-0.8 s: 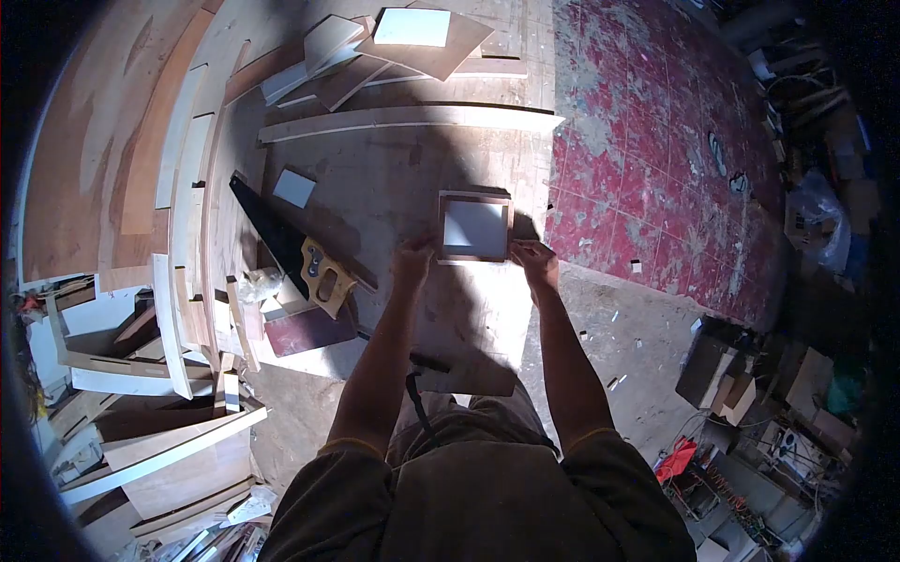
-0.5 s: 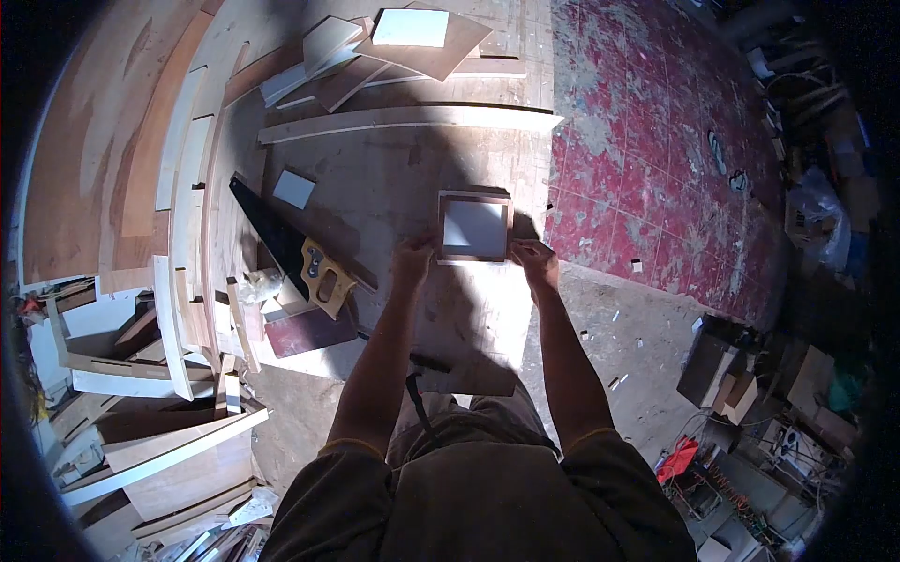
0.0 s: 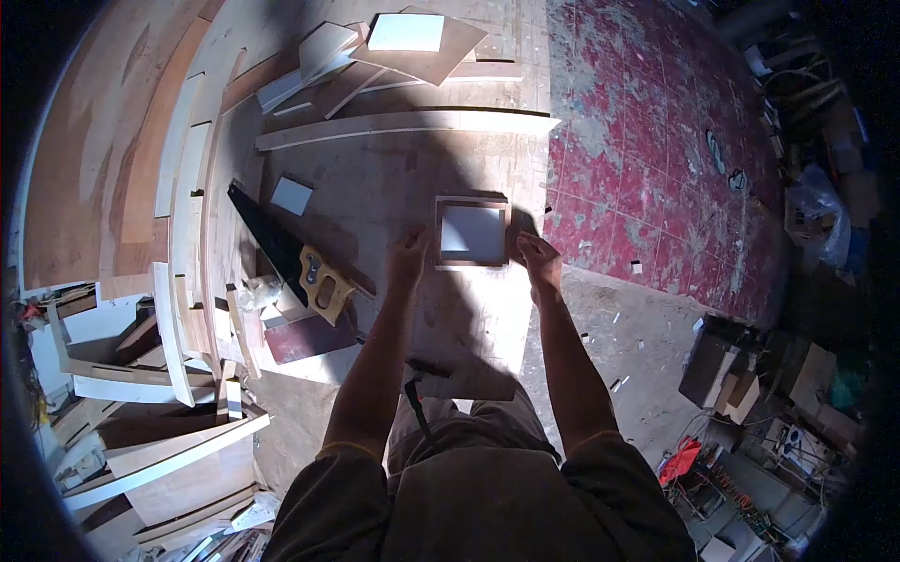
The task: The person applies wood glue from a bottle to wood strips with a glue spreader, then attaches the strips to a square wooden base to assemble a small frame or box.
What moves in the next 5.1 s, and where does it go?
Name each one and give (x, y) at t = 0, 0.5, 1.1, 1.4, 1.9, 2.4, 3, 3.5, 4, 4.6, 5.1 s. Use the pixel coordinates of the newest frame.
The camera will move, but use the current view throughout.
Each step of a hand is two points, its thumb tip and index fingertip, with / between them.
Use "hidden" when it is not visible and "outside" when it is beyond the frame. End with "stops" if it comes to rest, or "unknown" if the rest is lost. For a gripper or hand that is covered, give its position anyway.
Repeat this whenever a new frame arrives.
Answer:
left hand: (425, 233)/(422, 230) (435, 215)/(430, 210) (431, 217)/(428, 211) (431, 217)/(426, 211) (424, 218)/(421, 219) (427, 232)/(421, 229) (399, 301)/(400, 292) (392, 304)/(395, 296) (405, 321)/(404, 312) (411, 295)/(407, 288) (430, 238)/(421, 238)
right hand: (518, 240)/(522, 233) (511, 224)/(512, 219) (510, 225)/(511, 219) (510, 224)/(510, 221) (514, 232)/(519, 228) (501, 237)/(512, 231) (531, 254)/(537, 249) (525, 273)/(525, 273) (539, 287)/(537, 284) (530, 263)/(531, 261) (510, 244)/(521, 243)

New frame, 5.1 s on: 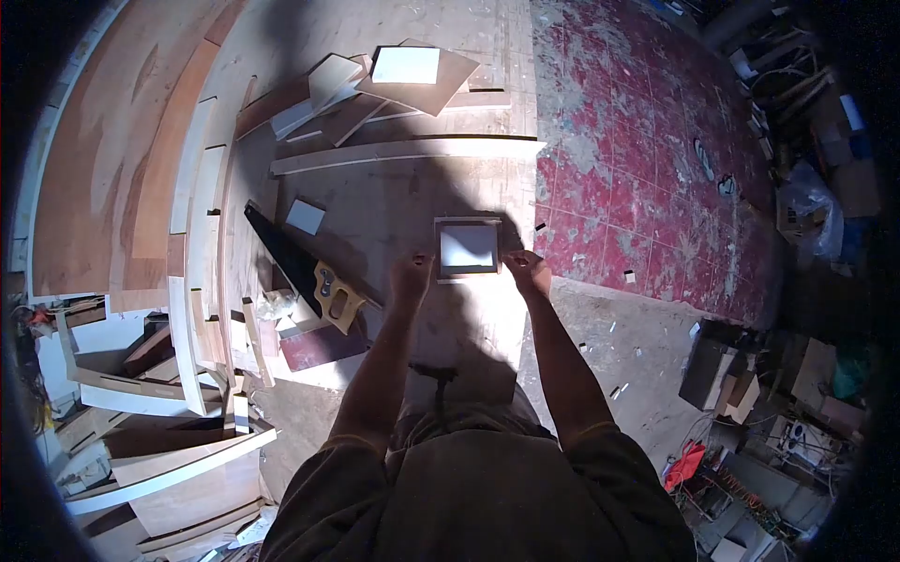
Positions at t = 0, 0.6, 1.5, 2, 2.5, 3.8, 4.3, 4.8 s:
left hand: (432, 254)/(424, 254) (435, 247)/(431, 246) (437, 247)/(431, 248) (436, 248)/(428, 248) (437, 246)/(430, 245) (438, 248)/(431, 248) (428, 248)/(420, 248) (403, 274)/(406, 274)

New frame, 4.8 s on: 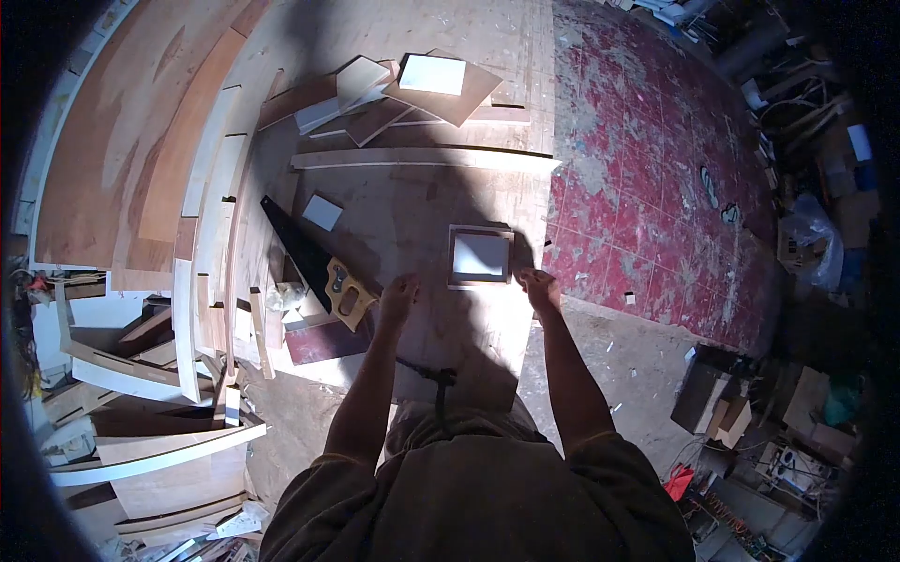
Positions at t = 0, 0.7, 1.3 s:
left hand: (416, 277)/(418, 277) (428, 238)/(436, 262) (432, 230)/(439, 246)

